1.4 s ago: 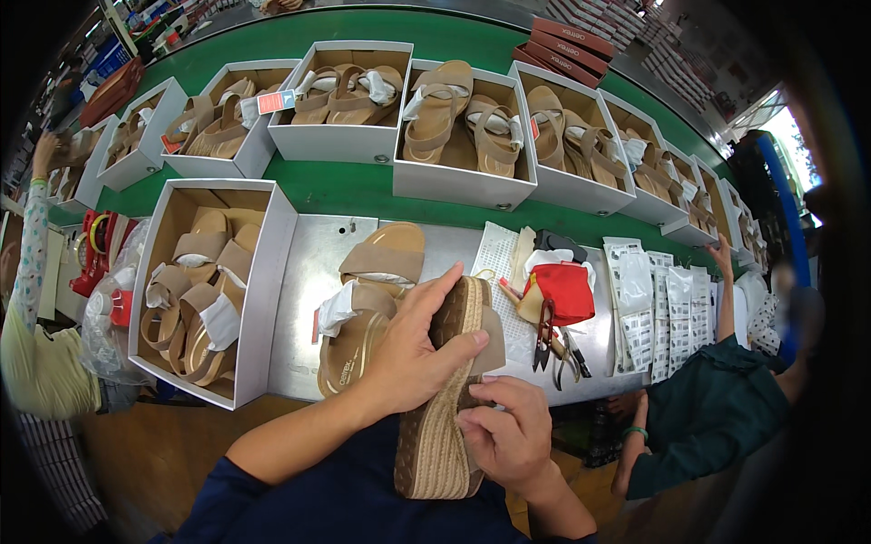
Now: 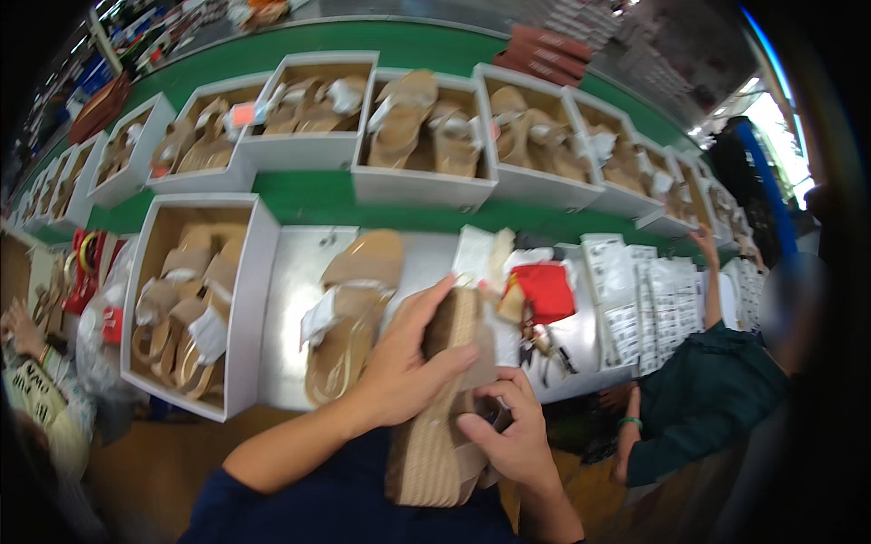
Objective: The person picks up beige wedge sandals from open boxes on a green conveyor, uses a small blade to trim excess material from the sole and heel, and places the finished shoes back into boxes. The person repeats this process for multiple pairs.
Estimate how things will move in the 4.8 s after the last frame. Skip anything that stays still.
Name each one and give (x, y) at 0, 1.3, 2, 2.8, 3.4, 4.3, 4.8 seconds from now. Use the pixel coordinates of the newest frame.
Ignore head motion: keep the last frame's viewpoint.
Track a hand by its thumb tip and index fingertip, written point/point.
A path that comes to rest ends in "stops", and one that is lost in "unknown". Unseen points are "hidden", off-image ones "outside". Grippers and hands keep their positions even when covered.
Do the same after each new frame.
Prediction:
beige wedge sandal: (442, 401) (417, 296) (417, 296) (417, 296) (416, 307) (586, 85) outside
beige wedge sandal: (351, 313) (339, 279) (335, 301) (335, 301) (345, 291) (494, 55) outside
open white shoebox: (694, 197) (694, 197) (694, 197) (694, 197) (670, 175) (518, 72) outside
left hand: (460, 358)/(442, 279) (381, 339)/(376, 308) (348, 137)/(341, 138) (212, 147)/(213, 142) (384, 352)/(382, 301) (566, 130)/(564, 88) (488, 213)/(485, 204)
right hand: (467, 415)/(480, 388) (657, 203)/(661, 206) (652, 192)/(652, 190) (662, 178)/(665, 173) (695, 213)/(701, 221) (525, 216)/(499, 215) (492, 16)/(473, 20)

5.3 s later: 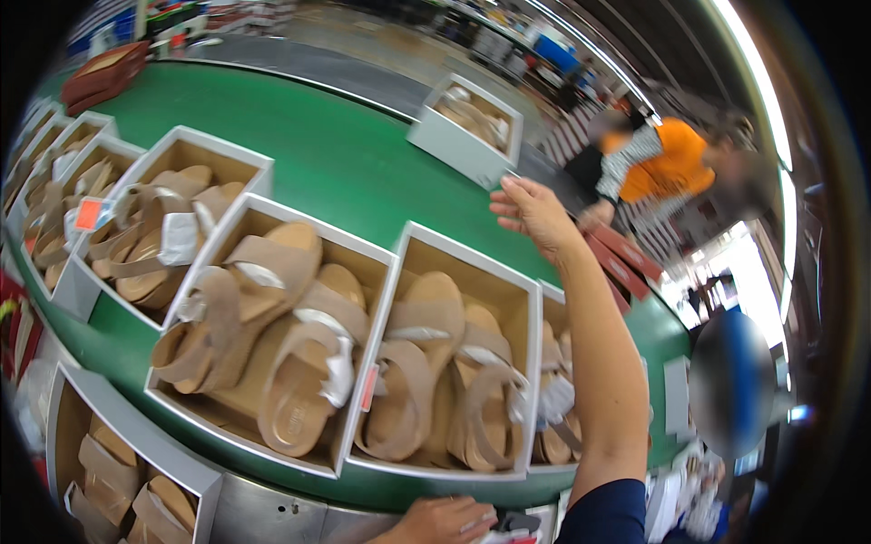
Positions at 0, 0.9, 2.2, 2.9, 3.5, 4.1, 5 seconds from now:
beige wedge sandal with hang tag: hidden (639, 386) outside outside outside outside outside
beige wedge sandal: hidden (672, 395) outside outside outside outside outside
left hand: (491, 522)/(485, 510) (458, 502)/(460, 494) outside outside outside outside outside
right hand: (508, 172)/(500, 178) (671, 399)/(671, 409) outside outside outside outside outside

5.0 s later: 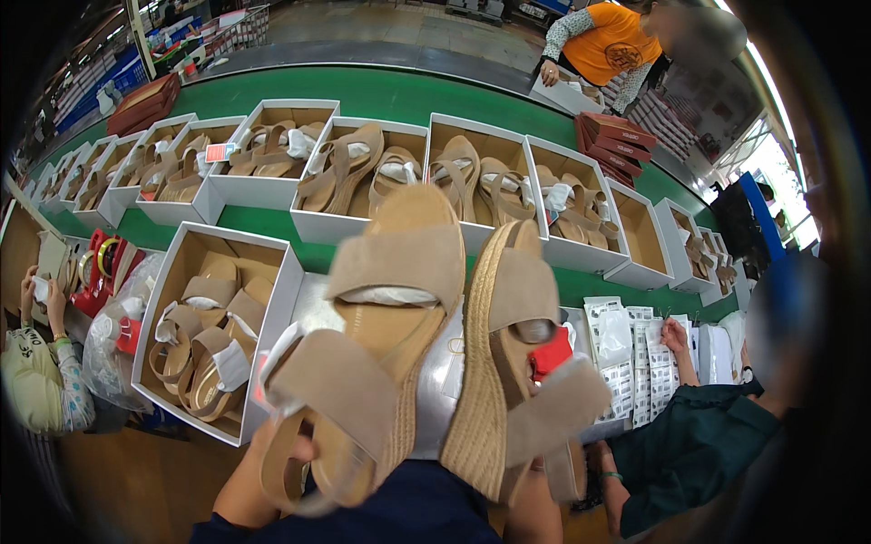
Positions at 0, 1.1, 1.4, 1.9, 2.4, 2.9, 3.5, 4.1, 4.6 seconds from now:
beige wedge sandal with hang tag: (374, 347) (364, 301) (438, 282) (432, 306) (382, 371) (365, 377) (350, 347) (342, 317) (394, 331)
beige wedge sandal: (514, 360) (580, 346) (516, 302) (514, 330) (493, 378) (475, 368) (497, 382) (421, 328) (421, 328)
tan rubber cleaning block: hidden hidden hidden hidden hidden hidden hidden (507, 343) (518, 321)
left hand: (308, 383)/(340, 361) (371, 325)/(315, 282) (395, 324)/(429, 305) (375, 344)/(425, 320) (387, 395)/(376, 331) (360, 366)/(384, 358) (295, 360)/(350, 347) (349, 351)/(313, 289) (390, 368)/(378, 298)
right hand: (530, 391)/(490, 375) (576, 375)/(603, 355) (538, 350)/(510, 316) (528, 361)/(493, 329) (486, 377)/(506, 341) (487, 356)/(450, 347) (502, 362)/(441, 340) (490, 357)/(511, 345) (534, 309)/(530, 303)

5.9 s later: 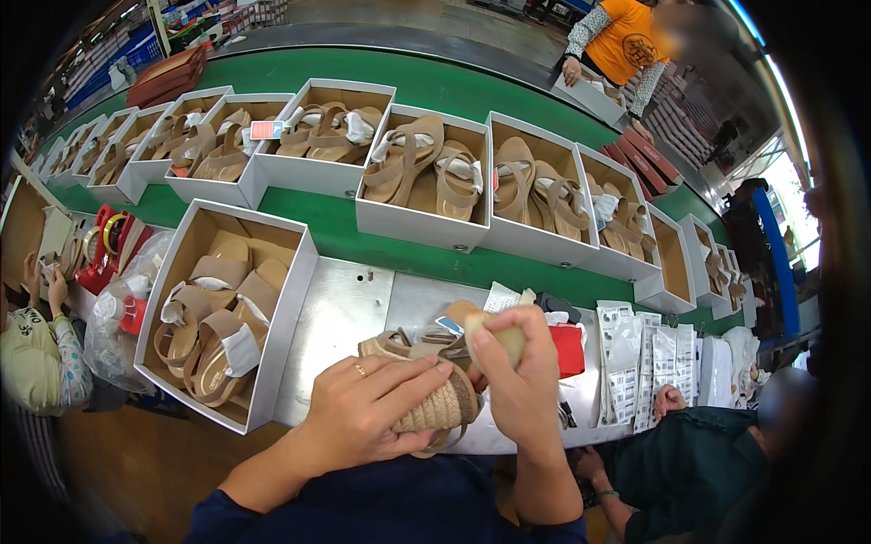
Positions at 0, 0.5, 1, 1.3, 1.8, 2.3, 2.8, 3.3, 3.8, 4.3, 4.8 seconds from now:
beige wedge sandal with hang tag: (425, 384) (417, 395) (421, 394) (415, 399) (415, 393) (350, 325) stops
beige wedge sandal: (460, 318) (460, 318) (460, 318) (460, 318) (460, 318) (460, 318) (471, 353) (460, 378) (456, 383) (445, 374) (432, 364)
tan rubber cleaning block: (498, 340) (500, 386) (502, 404) (490, 374) (526, 367) (450, 408) (592, 331) (506, 412) (532, 368) (497, 404) (497, 401)
left hand: (425, 424)/(447, 366) (428, 445)/(435, 397) (429, 447)/(438, 398) (425, 448)/(432, 402) (406, 428)/(412, 380) (341, 398)/(284, 368) (472, 395)/(452, 312) (458, 423)/(455, 335) (446, 437)/(482, 381) (447, 433)/(467, 407) (434, 424)/(428, 381)
right hand: (474, 335)/(487, 331) (483, 390)/(494, 383) (487, 397)/(497, 393) (474, 375)/(485, 371) (502, 364)/(517, 356) (427, 420)/(446, 399) (569, 336)/(592, 319) (476, 404)/(503, 390) (515, 352)/(531, 341) (484, 397)/(491, 386) (491, 393)/(496, 381)

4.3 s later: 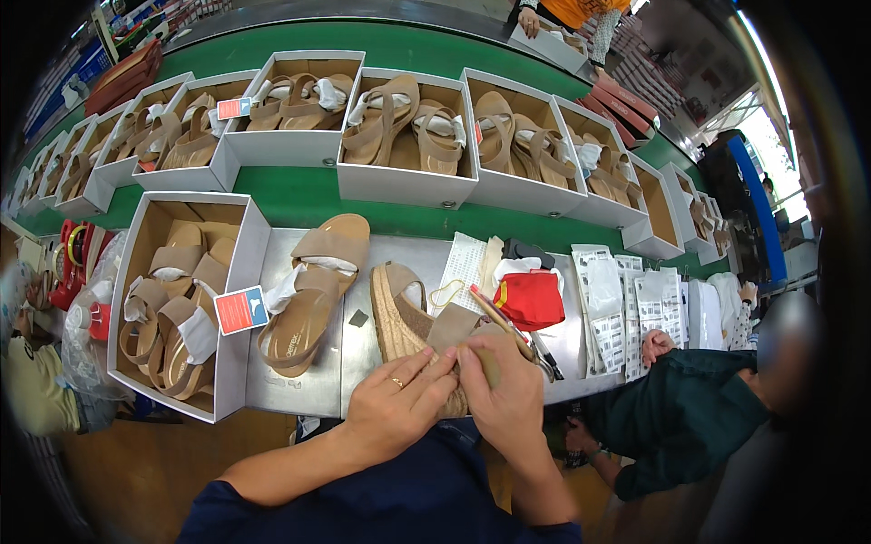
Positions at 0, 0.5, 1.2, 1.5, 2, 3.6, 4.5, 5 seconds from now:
beige wedge sandal: (422, 337) (408, 329) (401, 301) (412, 302) (418, 313) (395, 394) (402, 402) (404, 397)
tan rubber cleaning block: (483, 364) (483, 361) (483, 382) (482, 392) (519, 352) (451, 336) stops
dark red thread snips: (500, 358) (500, 358) hidden hidden hidden hidden (495, 380) (469, 420)
left hand: (434, 403)/(450, 372) (417, 394)/(407, 349) (414, 367)/(352, 300) (421, 369)/(358, 300) (417, 380)/(367, 307) (372, 314)/(377, 290) (388, 342)/(400, 305) (407, 351)/(422, 291)
right hand: (468, 357)/(474, 345) (475, 352)/(480, 339) (472, 373)/(479, 367) (473, 378)/(481, 373) (510, 349)/(530, 326) (478, 345)/(487, 330) (531, 387)/(524, 366) (467, 447)/(481, 420)

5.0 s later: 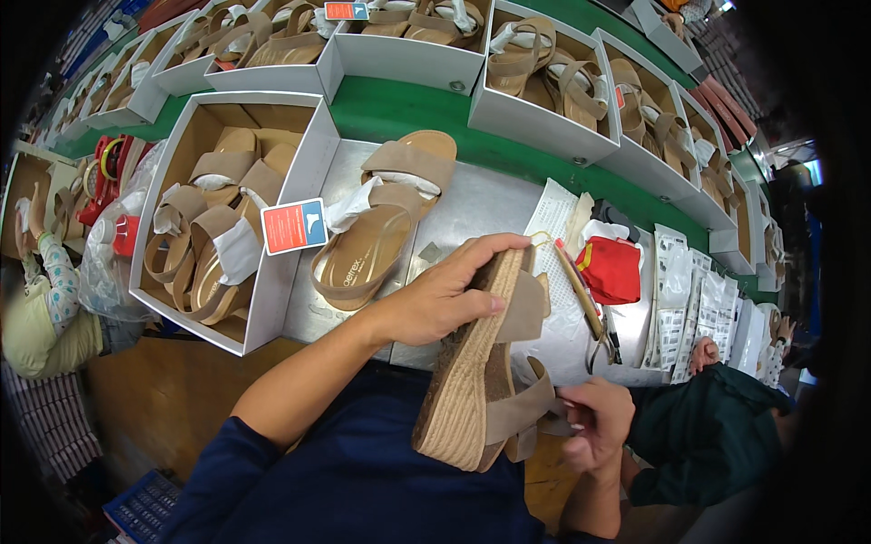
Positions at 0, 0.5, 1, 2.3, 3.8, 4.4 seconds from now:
beige wedge sandal: (486, 360) (490, 367) hidden (490, 357) (463, 401) (460, 407)
dark red thread snips: (561, 405) (505, 407) (505, 407) (559, 323) (559, 323) hidden
pointed wooden stick: (581, 292) (581, 292) (581, 292) (600, 273) (700, 477) (665, 342)
left hand: (501, 306)/(526, 239) (521, 331)/(550, 253) unknown
right hand: (545, 433)/(563, 403) (510, 422)/(544, 406) (511, 422)/(547, 409) (595, 299)/(605, 277) (695, 476)/(633, 485) (613, 294)/(584, 355)

